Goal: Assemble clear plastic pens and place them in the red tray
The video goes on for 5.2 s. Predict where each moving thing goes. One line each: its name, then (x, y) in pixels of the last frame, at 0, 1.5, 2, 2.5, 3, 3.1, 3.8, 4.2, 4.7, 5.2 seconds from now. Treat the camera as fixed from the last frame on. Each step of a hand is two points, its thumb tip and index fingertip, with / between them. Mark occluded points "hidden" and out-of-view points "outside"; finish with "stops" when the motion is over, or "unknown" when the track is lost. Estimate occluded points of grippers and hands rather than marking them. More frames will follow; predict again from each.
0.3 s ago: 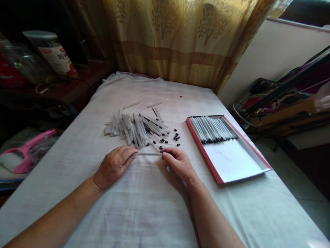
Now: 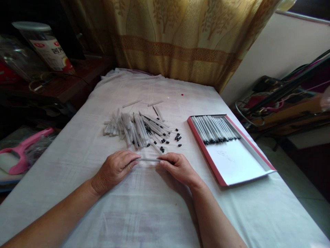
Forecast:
clear plastic pen: (150, 159) (223, 127) (227, 128) hidden hidden hidden hidden hidden hidden hidden
clear plastic pen: hidden hidden hidden hidden hidden hidden (146, 152) (140, 147) stops
thin black ink refill: hidden hidden hidden hidden hidden hidden hidden hidden (168, 132) (169, 144)
left hand: (138, 162)/(141, 158) (135, 152)/(137, 146) (136, 152)/(137, 147) (134, 151)/(137, 147) (129, 149)/(131, 155) (128, 149)/(131, 155) (133, 157)/(137, 151) (129, 152)/(134, 145) (129, 151)/(131, 148) (129, 152)/(131, 149)
right hand: (159, 162)/(155, 161) (225, 131)/(223, 130) (233, 146)/(225, 145) (232, 143)/(225, 142) (150, 138)/(152, 136) (142, 140)/(147, 136) (159, 152)/(156, 152) (161, 141)/(161, 141) (179, 136)/(178, 136) (192, 136)/(192, 139)

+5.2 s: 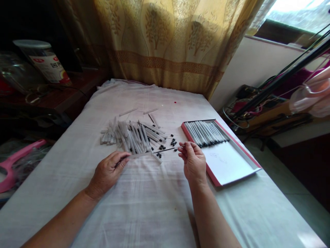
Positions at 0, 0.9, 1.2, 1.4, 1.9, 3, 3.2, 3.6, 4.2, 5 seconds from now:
clear plastic pen: (139, 156) (141, 157) (141, 156) (141, 157) (144, 159) (145, 160) (145, 160) (145, 162) (144, 161) (141, 161)
thin black ink refill: (166, 149) (147, 154) hidden hidden hidden hidden hidden hidden hidden hidden
left hand: (128, 159)/(130, 156) (133, 165)/(136, 160) (131, 164)/(133, 159) (130, 163)/(132, 159) (131, 164)/(134, 161) (132, 165)/(137, 160) (132, 165)/(138, 160) (133, 166)/(137, 162) (133, 165)/(137, 161) (134, 166)/(135, 155)
right hand: (186, 141)/(186, 144) (158, 153)/(154, 151) (165, 153)/(161, 150) (162, 157)/(159, 154) (159, 159)/(158, 154) (158, 161)/(154, 159) (157, 162)/(154, 160) (158, 159)/(157, 165) (159, 161)/(156, 161) (158, 161)/(156, 160)

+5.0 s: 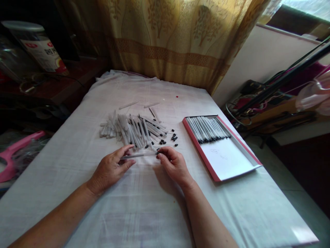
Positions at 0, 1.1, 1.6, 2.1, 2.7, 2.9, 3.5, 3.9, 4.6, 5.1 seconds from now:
clear plastic pen: (141, 155) (142, 155) (142, 156) (144, 153) (146, 152) (149, 147) (148, 151) (148, 151) (148, 154) (146, 160)
clear pen cap: hidden hidden hidden hidden (102, 135) (97, 134) (128, 151) (130, 152) (135, 156) (136, 160)
left hand: (134, 160)/(135, 149) (132, 158)/(132, 159) (133, 160)/(135, 158) (102, 132)/(101, 127) (103, 136)/(101, 135) (100, 137)/(100, 134) (130, 154)/(130, 149) (129, 156)/(131, 150) (132, 160)/(135, 154) (134, 162)/(137, 158)
right hand: (159, 155)/(156, 154) (158, 154)/(157, 153) (155, 157)/(153, 149) (158, 154)/(154, 152) (160, 153)/(157, 151) (164, 149)/(162, 148) (165, 151)/(162, 149) (165, 151)/(163, 150) (164, 154)/(159, 152) (156, 162)/(151, 161)

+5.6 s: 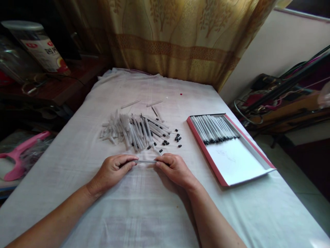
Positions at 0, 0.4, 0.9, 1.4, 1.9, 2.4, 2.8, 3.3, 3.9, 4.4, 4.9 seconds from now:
clear plastic pen: (145, 161) (178, 133) (226, 124) (227, 124) hidden hidden hidden hidden hidden hidden hidden
clear plastic pen: hidden hidden hidden hidden hidden hidden (159, 141) (146, 153) (138, 150) stops
left hand: (135, 163)/(138, 160) (133, 156)/(133, 144) (135, 158)/(135, 153) (135, 158)/(135, 153) (134, 158)/(136, 155) (133, 159)/(137, 155) (129, 158)/(131, 148) (131, 160)/(133, 155) (128, 156)/(128, 151) stops
right hand: (156, 162)/(153, 165) (191, 142)/(186, 137) (229, 130)/(228, 128) (227, 131)/(223, 128) (170, 134)/(167, 134) (154, 138)/(154, 140) (170, 146)/(168, 145) (164, 147)/(160, 146) (158, 139)/(157, 140) (159, 138)/(158, 139) (163, 138)/(162, 140)

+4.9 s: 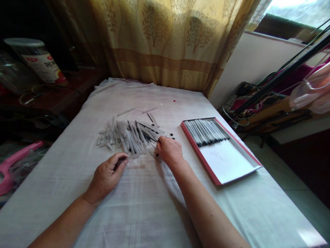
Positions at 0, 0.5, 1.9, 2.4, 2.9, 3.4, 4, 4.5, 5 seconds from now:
clear plastic pen: (136, 156) (137, 155) (141, 159) (143, 160) stops
thin black ink refill: (151, 136) (165, 153) hidden hidden hidden hidden hidden hidden hidden
small black pen plug: hidden hidden (162, 152) (157, 159) stops
left hand: (126, 161)/(126, 157) (125, 160)/(125, 157) (128, 164)/(130, 160) (130, 165)/(131, 161) (130, 166)/(133, 162) stops
right hand: (160, 143)/(159, 145) (177, 153)/(175, 153) (161, 156)/(158, 155) (157, 162)/(156, 160) stops

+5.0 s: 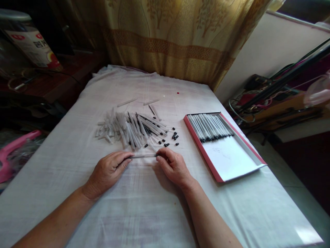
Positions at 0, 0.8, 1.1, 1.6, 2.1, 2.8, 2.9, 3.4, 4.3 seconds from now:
clear plastic pen: (144, 156) (143, 156) (142, 156) (142, 156) (154, 145) (167, 136) (167, 135) (160, 141) (153, 149)
pile of clear pen barrels: (136, 130) (136, 130) (136, 130) (136, 130) (135, 129) (147, 121) (147, 122) (147, 126) (147, 126)
left hand: (130, 160)/(134, 156) (129, 160)/(130, 157) (127, 160)/(128, 157) (128, 159)/(129, 157) (130, 143)/(124, 126) (160, 131)/(155, 118) (153, 132)/(151, 121) (129, 138)/(130, 134) (134, 152)/(138, 147)
right hand: (158, 158)/(156, 156) (160, 155)/(157, 155) (159, 156)/(157, 157) (158, 155)/(157, 158) (166, 149)/(162, 149) (177, 142)/(174, 142) (178, 142)/(175, 142) (173, 145)/(170, 143) (171, 150)/(167, 149)

